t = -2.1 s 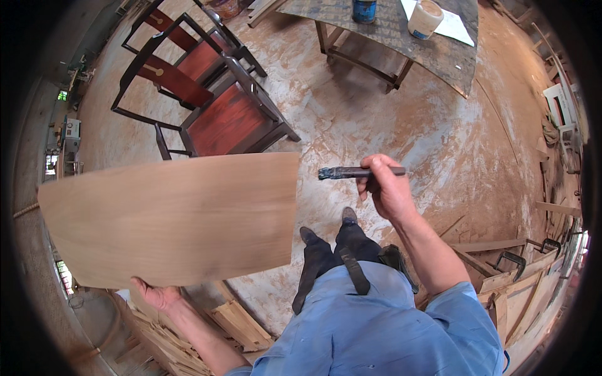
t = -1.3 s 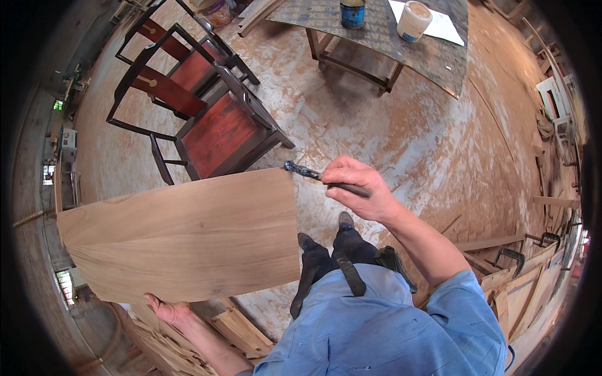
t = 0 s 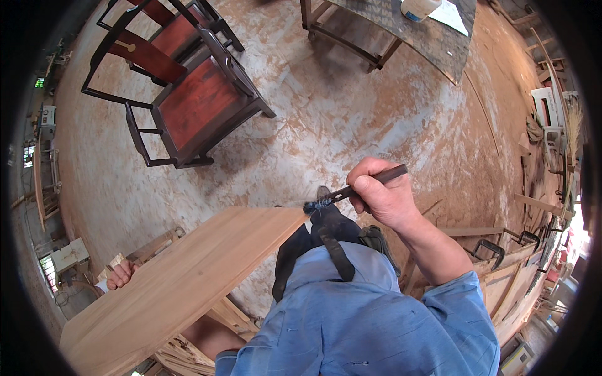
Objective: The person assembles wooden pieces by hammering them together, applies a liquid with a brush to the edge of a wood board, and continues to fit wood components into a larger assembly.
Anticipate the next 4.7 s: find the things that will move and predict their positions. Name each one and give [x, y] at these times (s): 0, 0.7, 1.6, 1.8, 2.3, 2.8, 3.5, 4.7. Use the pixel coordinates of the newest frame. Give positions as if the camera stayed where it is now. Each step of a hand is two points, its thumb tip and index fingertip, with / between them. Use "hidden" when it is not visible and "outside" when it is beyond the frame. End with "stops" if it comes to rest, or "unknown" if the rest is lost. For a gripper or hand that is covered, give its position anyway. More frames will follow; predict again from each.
thin wide wooden panel: [174, 285] [177, 283] [181, 279] [178, 264] [182, 285] [185, 279] [175, 271] [167, 221]
dark-handled glue brush: [355, 189] [355, 192] [369, 165] [346, 177] [312, 175] [313, 182] [315, 180] [328, 167]
left hand: [111, 289]/[115, 289] [104, 285]/[111, 286] [114, 274]/[118, 277] [125, 259]/[129, 264] [135, 241]/[136, 240] [139, 236]/[140, 229] [146, 236]/[148, 225] [153, 233]/[158, 220]
right hand: [349, 178]/[352, 190] [360, 170]/[351, 184] [390, 150]/[373, 157] [361, 160]/[345, 168] [323, 158]/[312, 169] [323, 163]/[311, 174] [324, 166]/[313, 176] [343, 158]/[328, 164]

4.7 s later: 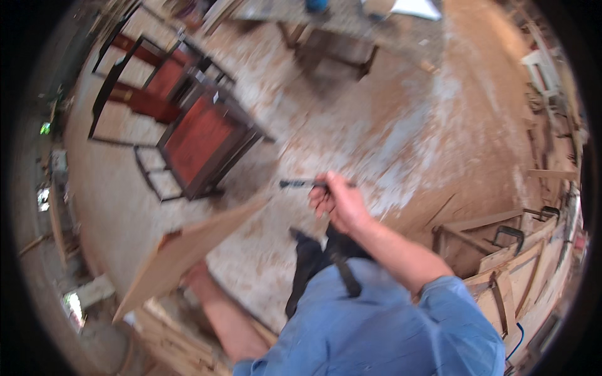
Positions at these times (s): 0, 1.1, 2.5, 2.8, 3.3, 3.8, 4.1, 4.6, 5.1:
thin wide wooden panel: [183, 252] [218, 343] outside outside outside outside outside outside outside
dark-handled glue brush: [316, 183] outside hidden hidden hidden hidden hidden hidden hidden
left hand: [171, 263]/[175, 251] [224, 359]/[227, 353] outside outside outside outside outside outside outside
right hand: [328, 172]/[316, 180] outside [233, 287]/[239, 282] [255, 367]/[258, 363] outside outside outside outside outside

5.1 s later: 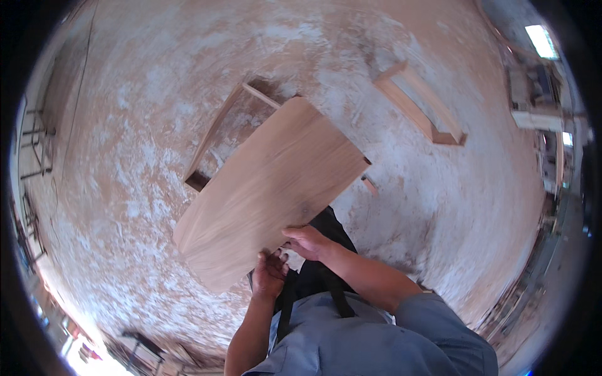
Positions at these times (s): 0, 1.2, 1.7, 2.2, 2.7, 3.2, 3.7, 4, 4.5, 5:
thin wide wooden panel: [268, 190] [309, 191] [305, 187] [303, 184] [301, 170] [282, 150] [253, 177] [244, 180] [242, 181] [242, 161]
rectangular wooden drawer frame: [230, 132] [230, 132] [238, 139] [242, 138] [244, 145] [244, 155] stops
left hand: [257, 252]/[268, 248] [258, 176]/[250, 170] [248, 165]/[247, 164] [222, 158]/[222, 158] [226, 166]/[226, 163] [270, 221]/[246, 198] [253, 224]/[245, 213] [245, 228]/[238, 216] [242, 230]/[236, 217] [230, 229]/[228, 218]
right hand: [283, 229]/[274, 223] [334, 203]/[331, 199] [323, 206]/[324, 200] [320, 215]/[320, 211] [305, 205]/[305, 208] [288, 175]/[292, 179] [279, 147]/[281, 150] [267, 149]/[268, 156] [260, 151]/[262, 157] [246, 154]/[250, 160]

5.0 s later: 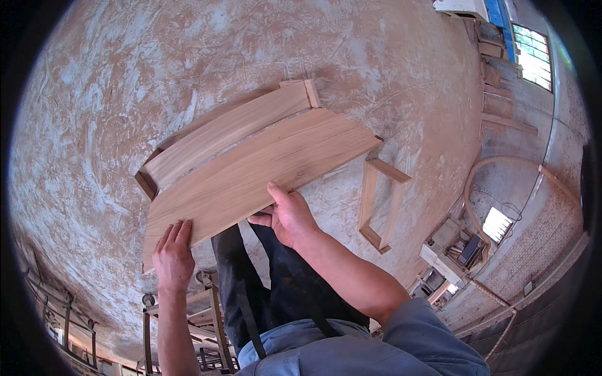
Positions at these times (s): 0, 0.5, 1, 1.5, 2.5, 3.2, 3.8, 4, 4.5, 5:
thin wide wooden panel: [252, 177] [253, 177] [251, 177] [223, 187] [217, 190] [215, 189] [220, 189] stops
left hand: [182, 239]/[186, 222] [179, 243]/[183, 224] [183, 239]/[186, 222] [184, 235]/[188, 216] [188, 232]/[189, 218] [191, 233]/[192, 214] [198, 234]/[198, 215] [199, 234]/[199, 215] [204, 238]/[203, 220] [206, 234]/[203, 219]
right hand: [270, 182]/[260, 182] [268, 182]/[259, 183] [272, 179]/[261, 179] [280, 170]/[268, 172] [287, 157]/[274, 164] [290, 156]/[279, 161] [291, 151]/[281, 155] [289, 152]/[280, 157] [291, 154]/[283, 159] [294, 150]/[285, 155]

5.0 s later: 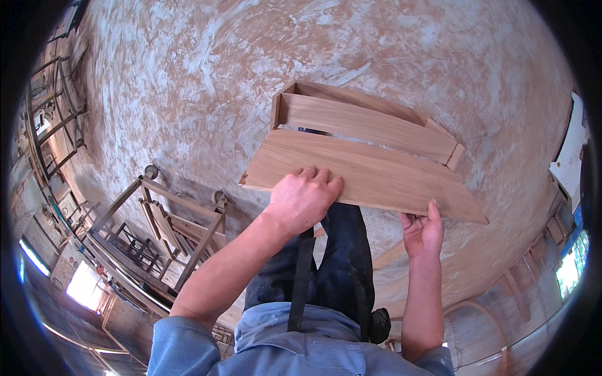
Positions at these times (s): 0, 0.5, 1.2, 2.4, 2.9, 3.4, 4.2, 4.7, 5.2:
thin wide wooden panel: [365, 176] [362, 176] [360, 178] [378, 172] [390, 174] [399, 177] [400, 173] [411, 172] [409, 171]
left hand: [323, 195]/[332, 181] [327, 202]/[331, 187] [325, 202]/[327, 191] [311, 174]/[325, 165] [360, 186]/[372, 175] [360, 184]/[374, 174] [361, 179]/[370, 171] [355, 175]/[366, 167] [354, 172]/[363, 164]
right hand: [435, 198]/[419, 192] [461, 205]/[449, 202] [462, 210]/[453, 206] [448, 195]/[440, 188] [447, 211]/[426, 195] [463, 220]/[476, 213] [450, 193]/[463, 185] [426, 174]/[436, 167] [437, 183]/[449, 175]

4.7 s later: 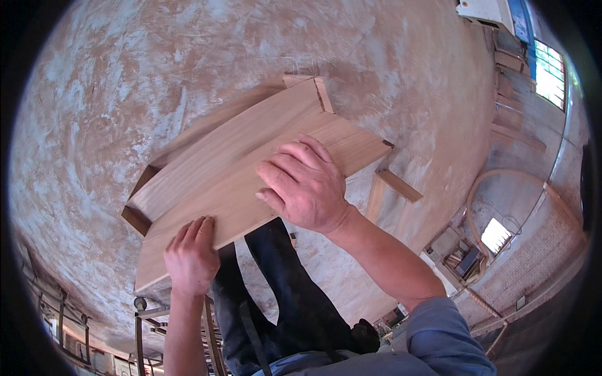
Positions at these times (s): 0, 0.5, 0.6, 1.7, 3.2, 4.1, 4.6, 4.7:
thin wide wooden panel: [254, 188] [253, 188] [253, 188] [247, 196] [245, 167] [223, 175] [199, 151] [200, 147]
rectangular wooden drawer frame: [226, 141] [226, 141] [226, 141] [226, 141] [225, 145] [222, 151] stops
left hand: [208, 239]/[211, 221] [207, 235]/[210, 219] [207, 235]/[211, 219] [208, 226]/[206, 202] [206, 187]/[186, 160] [187, 178]/[163, 163] [196, 184]/[174, 173] [194, 184]/[173, 174]
right hand: [261, 185]/[267, 162] [296, 171]/[304, 147] [303, 180]/[310, 155] [306, 158]/[317, 128] [260, 132]/[269, 103] [266, 127]/[268, 97] [264, 134]/[272, 108] [263, 133]/[273, 106]

